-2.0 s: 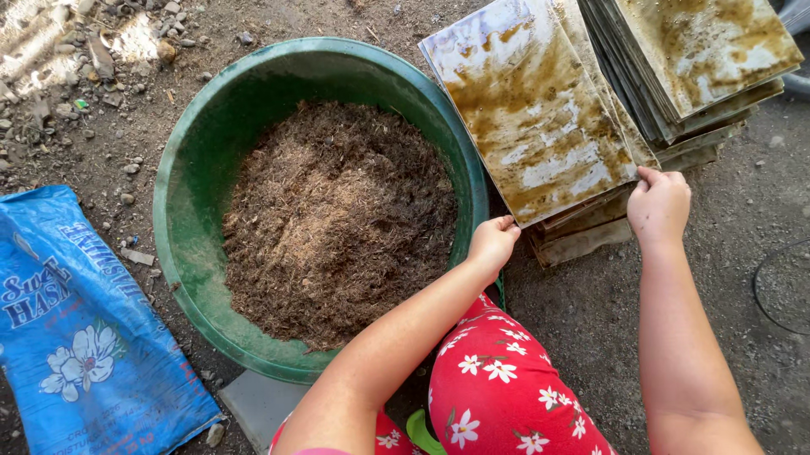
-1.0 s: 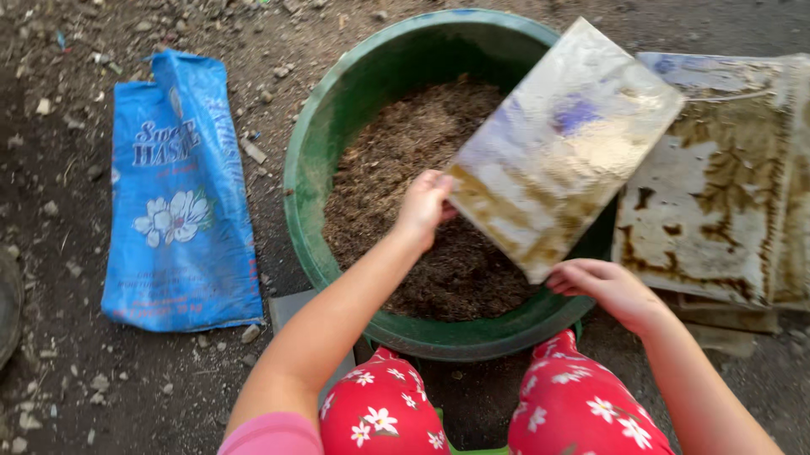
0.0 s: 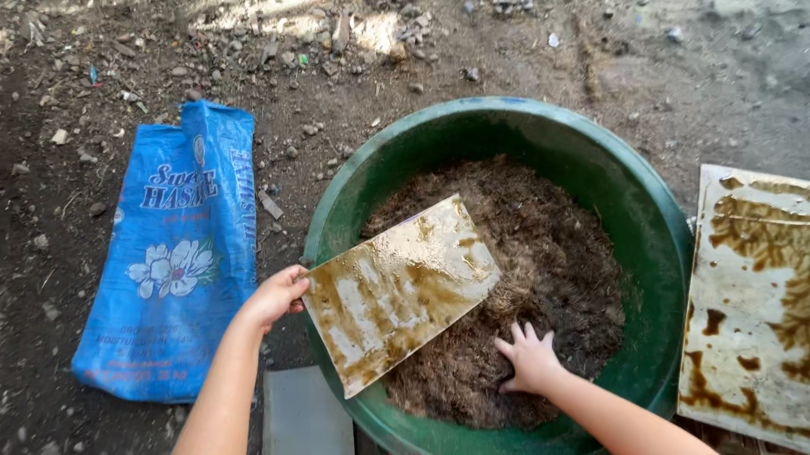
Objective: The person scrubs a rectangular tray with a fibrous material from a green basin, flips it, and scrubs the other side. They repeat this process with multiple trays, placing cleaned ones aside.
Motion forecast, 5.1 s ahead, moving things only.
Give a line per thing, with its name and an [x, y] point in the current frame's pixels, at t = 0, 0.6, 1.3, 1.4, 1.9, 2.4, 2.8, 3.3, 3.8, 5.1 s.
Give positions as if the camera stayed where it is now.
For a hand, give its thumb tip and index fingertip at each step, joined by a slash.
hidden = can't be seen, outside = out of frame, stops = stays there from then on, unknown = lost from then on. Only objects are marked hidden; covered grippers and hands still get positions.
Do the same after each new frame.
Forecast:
rectangular metal tray: [400, 292] [444, 307] [453, 313] [454, 317] [459, 315] [455, 315] [451, 314] [454, 314] [457, 315] [457, 306]
clump of brown fiber: [532, 348] [544, 367] [538, 366] [518, 331] [469, 299] [409, 335] [528, 263] [447, 267] [465, 342] [542, 355]
left hand: [310, 281]/[316, 283] [358, 285]/[351, 284] [377, 350]/[364, 331] [384, 358]/[367, 336] [384, 362]/[362, 336] [387, 356]/[371, 326] [397, 360]/[361, 327] [397, 371]/[347, 336] [392, 371]/[352, 337] [395, 389]/[357, 347]
right hand: [509, 393]/[499, 338] [523, 402]/[510, 355] [533, 381]/[522, 345] [514, 364]/[509, 323] [472, 318]/[459, 299] [419, 347]/[407, 325] [504, 263]/[518, 238] [443, 278]/[434, 258] [465, 351]/[458, 327] [542, 382]/[543, 337]

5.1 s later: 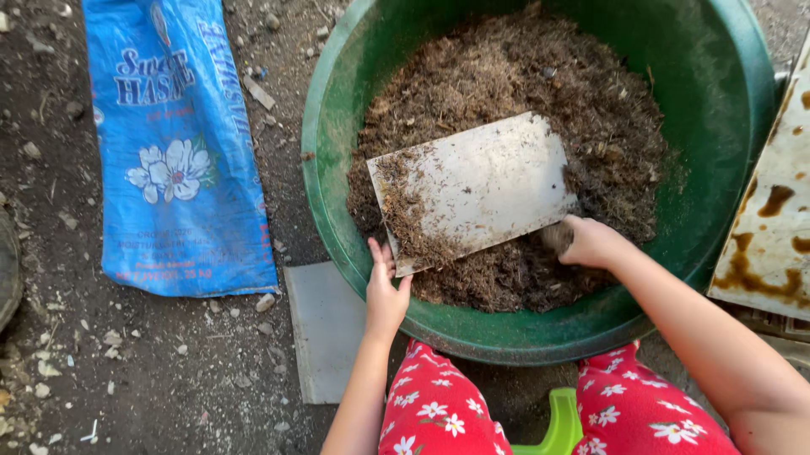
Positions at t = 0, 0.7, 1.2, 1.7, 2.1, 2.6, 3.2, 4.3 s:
rectangular metal tray: [472, 191] [471, 185] [473, 182] [474, 184] [476, 182] [503, 175] [491, 175] [493, 175]
clump of brown fiber: [559, 236] [566, 188] [574, 198] [506, 137] [476, 213] [458, 125] [624, 181] [533, 253]
left hand: [410, 274]/[370, 236] [414, 270]/[391, 237] [414, 269]/[389, 239] [413, 267]/[391, 237] [419, 266]/[395, 236] [417, 261]/[407, 237] stops
right hand: [558, 262]/[562, 219] [560, 196]/[560, 175] [560, 222]/[543, 192] [511, 155]/[489, 122] [460, 227]/[466, 187] [433, 142]/[428, 122] [601, 207]/[623, 161] [540, 280]/[513, 255]

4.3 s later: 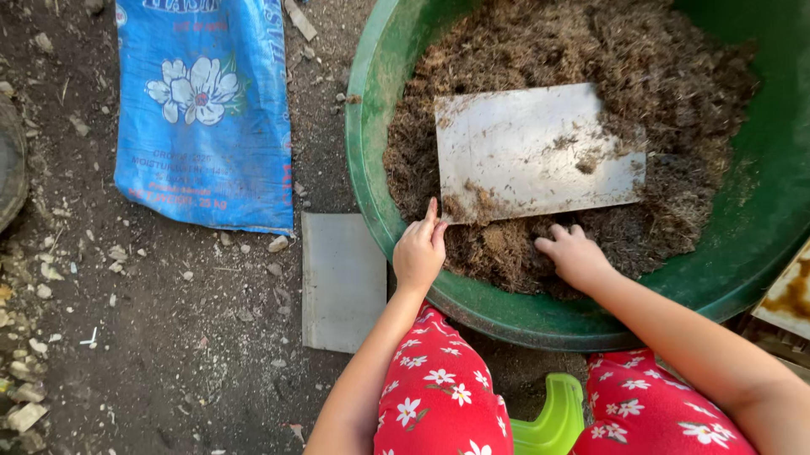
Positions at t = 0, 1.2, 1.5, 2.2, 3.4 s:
clump of brown fiber: [557, 240] [460, 92] [476, 147] [539, 201] [553, 188]
left hand: [443, 224]/[435, 199] [457, 222]/[451, 214] [454, 223]/[449, 217] [451, 225]/[444, 218] [426, 213]/[435, 216]
right hand: [559, 268]/[536, 239] [445, 116]/[441, 90] [460, 167]/[455, 140] [524, 201]/[546, 169] [531, 207]/[531, 173]

